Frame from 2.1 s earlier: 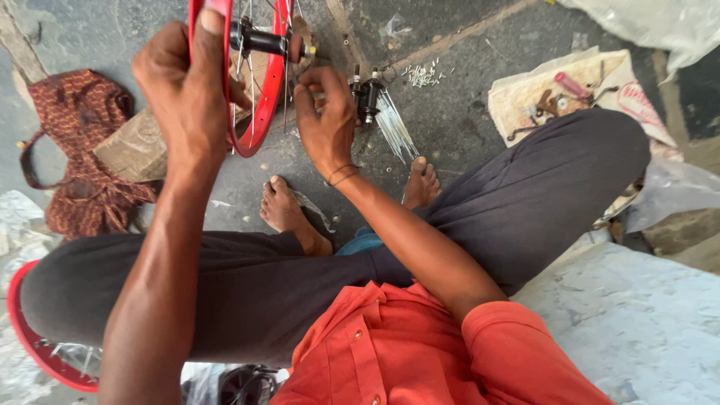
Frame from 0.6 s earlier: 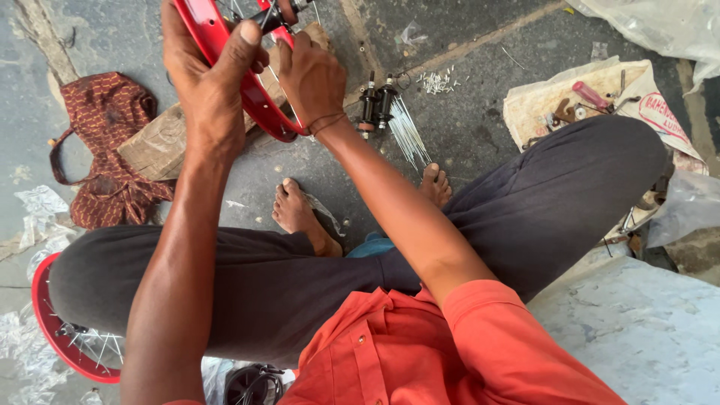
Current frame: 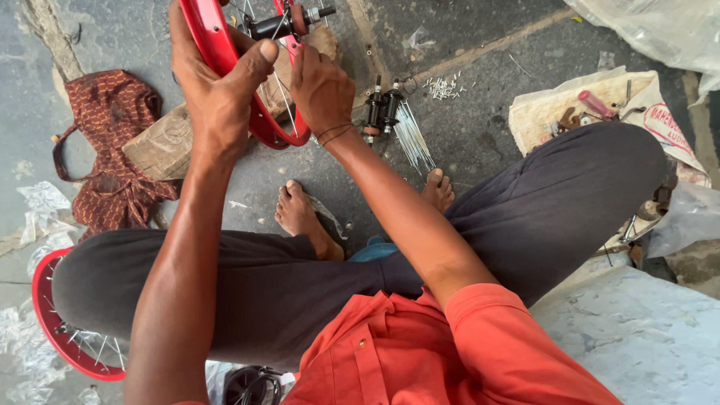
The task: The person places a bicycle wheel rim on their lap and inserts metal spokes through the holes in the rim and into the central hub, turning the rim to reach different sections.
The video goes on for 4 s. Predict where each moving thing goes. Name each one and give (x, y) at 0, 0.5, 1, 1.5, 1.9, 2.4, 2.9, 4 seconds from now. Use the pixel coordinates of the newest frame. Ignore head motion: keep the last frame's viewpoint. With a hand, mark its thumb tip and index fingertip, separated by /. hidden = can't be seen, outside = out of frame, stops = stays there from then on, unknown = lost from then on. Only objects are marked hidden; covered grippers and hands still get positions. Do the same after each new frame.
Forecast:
red bicycle wheel rim with hub and spokes: (250, 39) (250, 37) (253, 47) (258, 55) (266, 55) (256, 47) (263, 65) (251, 75)
left hand: (274, 41)/outside (279, 37)/outside (282, 68)/(261, 24) (275, 75)/(245, 42) (285, 62)/(256, 26) (304, 79)/(271, 24) (302, 88)/(259, 11) (193, 27)/(203, 12)
right hand: (295, 56)/(303, 57) (303, 76)/(307, 71) (265, 35)/(263, 34) (359, 51)/(367, 36) (472, 113)/(477, 107) (479, 85)/(485, 89) (246, 29)/(249, 20) (252, 60)/(249, 66)

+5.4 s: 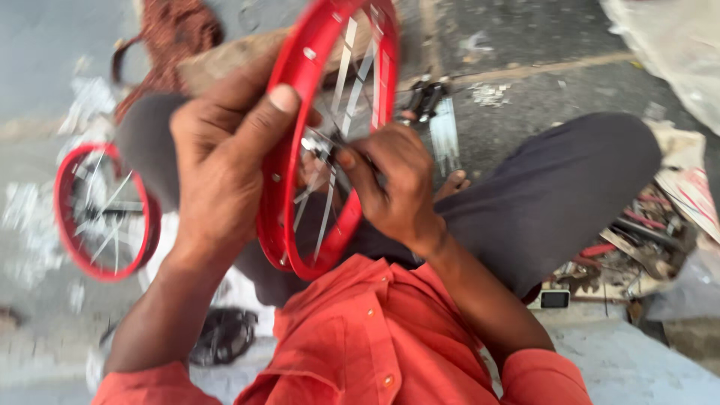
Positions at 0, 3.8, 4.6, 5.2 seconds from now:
red bicycle wheel rim with hub and spokes: (326, 141) (320, 33) (311, 8) (317, 5)
right hand: (344, 150)/(352, 150) (301, 96)/(313, 87) (361, 10)/outside (347, 13)/outside

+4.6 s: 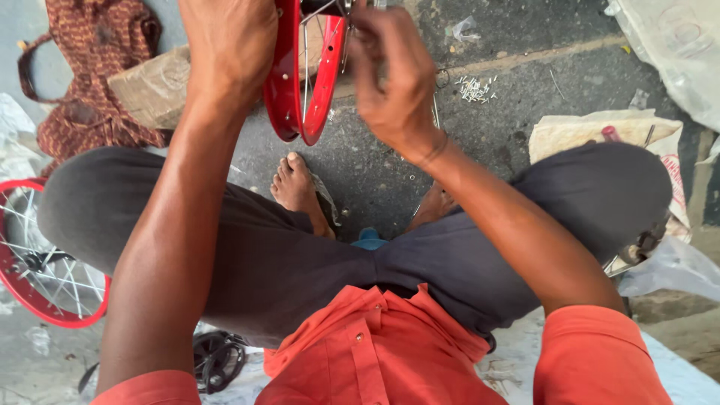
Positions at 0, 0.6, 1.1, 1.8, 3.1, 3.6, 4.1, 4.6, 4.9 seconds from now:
red bicycle wheel rim with hub and spokes: (306, 34) (314, 29) (329, 29) (337, 32) (334, 7) outside (345, 14) (354, 26) (343, 10)
left hand: outside outside outside outside outside outside outside outside (318, 9)/outside
right hand: (363, 31)/(361, 16) (343, 30)/(327, 0) outside outside outside/(337, 12) outside outside outside outside/(335, 3)

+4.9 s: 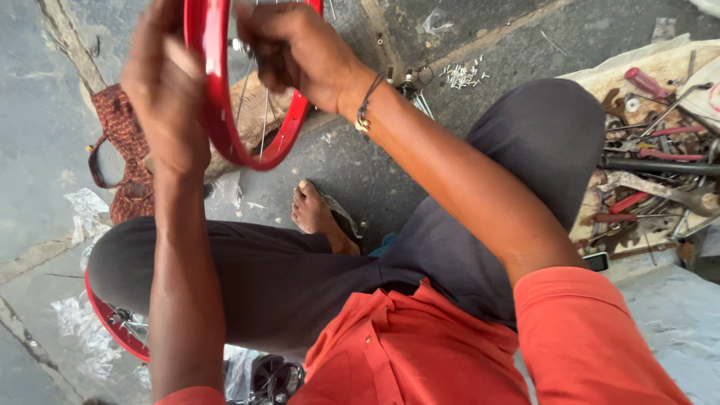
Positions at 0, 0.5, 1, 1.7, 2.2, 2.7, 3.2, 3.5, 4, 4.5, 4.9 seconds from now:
red bicycle wheel rim with hub and spokes: (253, 54) (247, 40) (251, 62) (226, 45) (246, 54) (228, 64) (214, 57) (221, 63) (239, 53) (246, 52) (252, 53)
left hand: (214, 65)/(194, 13) (286, 89)/(226, 28) (268, 71)/(228, 29) (273, 51)/outside (289, 57)/(257, 33) (269, 59)/(241, 18) (179, 18)/outside (172, 16)/(190, 16) (188, 11)/(199, 7) (191, 6)/(209, 7) (178, 10)/(197, 15)
right hand: (249, 13)/(254, 48) outside/(258, 4) (504, 25)/(511, 17) (506, 82)/(513, 78) outside (211, 42)/(176, 17) (230, 22)/(234, 33) (221, 30)/(203, 24) (226, 34)/(214, 15) (231, 31)/(223, 20) (229, 26)/(208, 8)

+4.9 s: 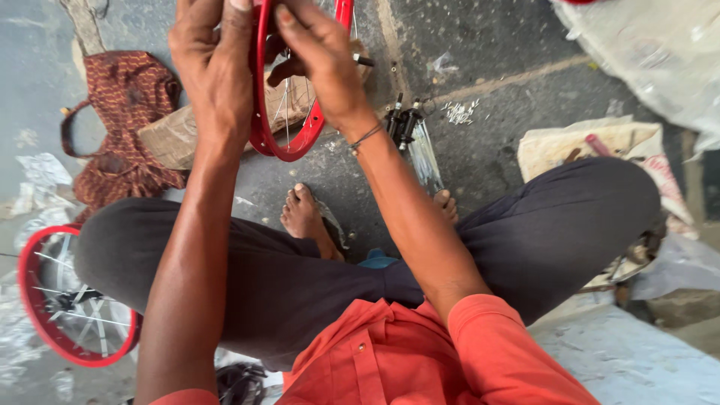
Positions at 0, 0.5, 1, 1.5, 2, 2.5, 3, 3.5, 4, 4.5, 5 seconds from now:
red bicycle wheel rim with hub and spokes: (298, 54) (294, 48) (296, 52) (294, 52) (297, 53) (294, 50) (296, 53) (311, 29) (316, 30) (312, 37) (318, 24)
left hand: outside/(252, 4) (228, 1)/outside (232, 11)/outside (233, 13)/outside (241, 9)/outside (230, 12)/outside (246, 12)/outside outside/(282, 23) (295, 7)/(310, 24) (263, 14)/(280, 32) (319, 20)/(306, 5)
right hand: (284, 23)/(264, 1) (255, 36)/(242, 12) (257, 34)/(238, 24) (246, 32)/(231, 27) (257, 40)/(244, 15) (257, 41)/(243, 15) (272, 32)/(253, 22) (367, 65)/(365, 64) (319, 77)/(328, 74) (337, 67)/(330, 72) (349, 87)/(353, 85)

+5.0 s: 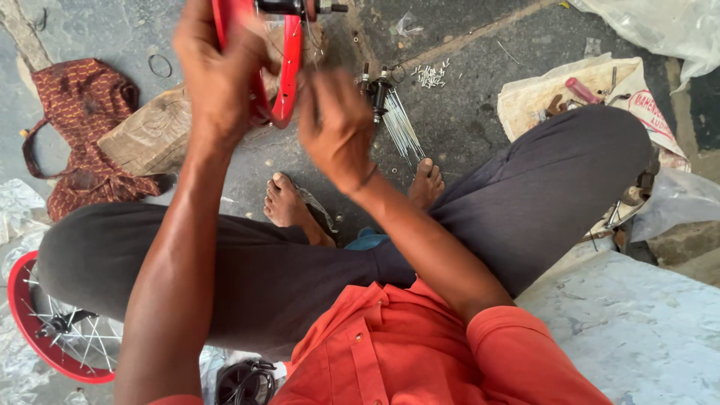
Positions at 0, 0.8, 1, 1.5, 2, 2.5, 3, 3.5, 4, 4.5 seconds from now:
red bicycle wheel rim with hub and spokes: (261, 25) (256, 22) (259, 23) (253, 19) (256, 20) (262, 26) (268, 34) (257, 49) (243, 58) (262, 56)
left hand: (260, 20)/(246, 7) (287, 29)/outside (295, 46)/outside (295, 54)/outside (286, 50)/(248, 16) (310, 54)/outside (312, 64)/(278, 13) (307, 83)/(263, 5) (283, 73)/(268, 15) (308, 82)/(283, 27)
right hand: (309, 86)/(313, 83) (296, 58)/(303, 46) (294, 43)/(304, 45) (276, 15)/(269, 9) (366, 42)/(368, 34) (439, 84)/(445, 71) (441, 74)/(442, 79) (241, 21)/outside (252, 45)/(237, 23) (257, 53)/(274, 41)

